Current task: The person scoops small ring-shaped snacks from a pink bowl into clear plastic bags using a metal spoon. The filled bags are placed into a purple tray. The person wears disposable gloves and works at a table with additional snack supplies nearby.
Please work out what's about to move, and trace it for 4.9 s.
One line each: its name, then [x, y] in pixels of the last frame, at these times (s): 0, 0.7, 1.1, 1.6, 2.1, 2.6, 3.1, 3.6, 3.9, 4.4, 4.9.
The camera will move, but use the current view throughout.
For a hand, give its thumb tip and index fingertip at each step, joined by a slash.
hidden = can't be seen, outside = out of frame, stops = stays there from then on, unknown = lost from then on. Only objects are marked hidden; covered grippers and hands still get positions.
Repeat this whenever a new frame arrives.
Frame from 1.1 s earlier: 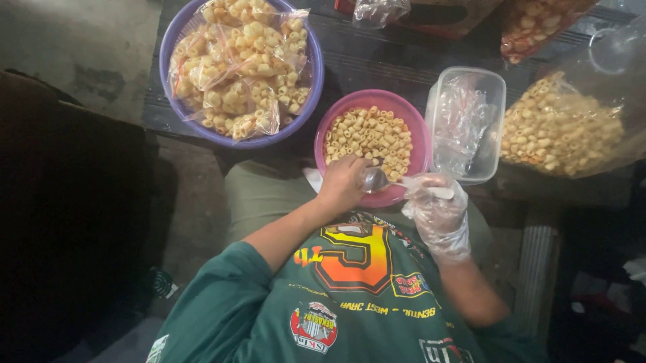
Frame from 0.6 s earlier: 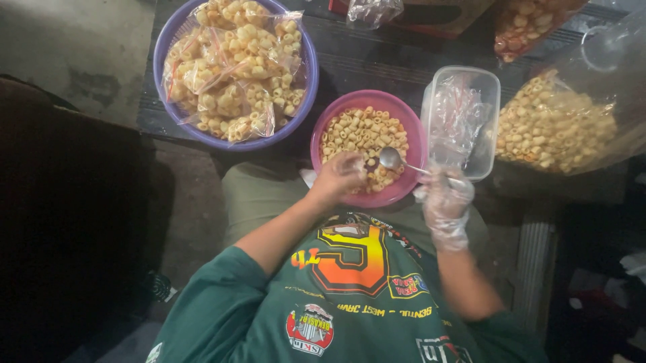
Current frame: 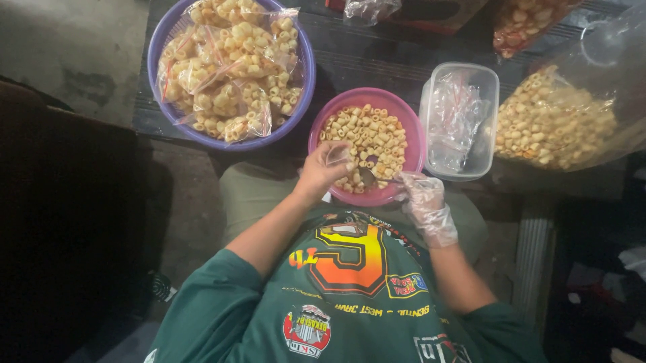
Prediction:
metal spoon: [386, 182] [391, 181] [406, 175] [375, 180] [374, 180] [409, 151] [393, 168] [386, 180] [384, 178] [382, 176] [402, 171]
small clear plastic bag: [339, 157] [337, 154] [346, 161] [362, 170] [358, 166] [341, 155] [335, 156] [337, 157] [338, 157] [335, 156] [346, 162]
left hand: [355, 167]/[345, 143] [349, 163]/[338, 137] [350, 174]/[345, 148] [362, 180]/[360, 163] [367, 184]/[359, 153] [351, 169]/[344, 142] [349, 164]/[339, 142] [349, 165]/[339, 143] [350, 166]/[340, 143] [346, 165]/[337, 140] [349, 171]/[344, 148]
right hand: [398, 171]/[396, 176] [403, 173]/[403, 176] [436, 168]/[433, 173] [386, 190]/[392, 177] [386, 191]/[387, 190] [416, 161]/[415, 157] [413, 156]/[405, 165] [398, 171]/[398, 177] [398, 176]/[397, 176] [395, 174]/[398, 174] [432, 168]/[432, 166]

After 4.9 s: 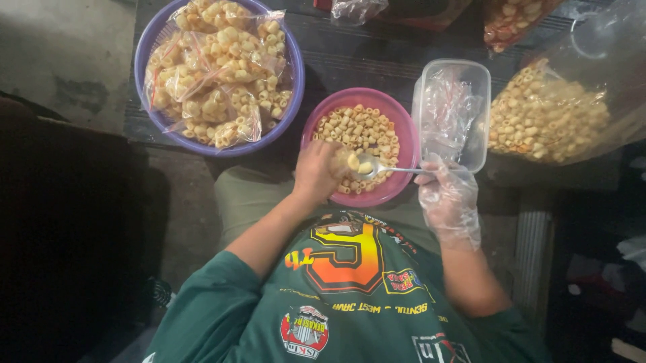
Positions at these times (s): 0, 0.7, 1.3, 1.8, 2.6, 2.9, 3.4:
metal spoon: [398, 169] [380, 173] [367, 188] [374, 185] [386, 191] [385, 194] [391, 187]
small clear plastic bag: [342, 161] [357, 173] [357, 178] [356, 179] [361, 186] [362, 189] [356, 181]
left hand: [345, 170]/[340, 148] [367, 189]/[362, 160] [361, 190]/[363, 165] [370, 196]/[368, 166] [365, 211]/[374, 177] [365, 215]/[377, 182] [364, 197]/[363, 170]
right hand: [427, 166]/[428, 163] [393, 172]/[398, 167] [368, 200]/[365, 197] [384, 193]/[386, 188] [395, 199]/[399, 200] [403, 206]/[406, 204] [409, 200]/[408, 196]

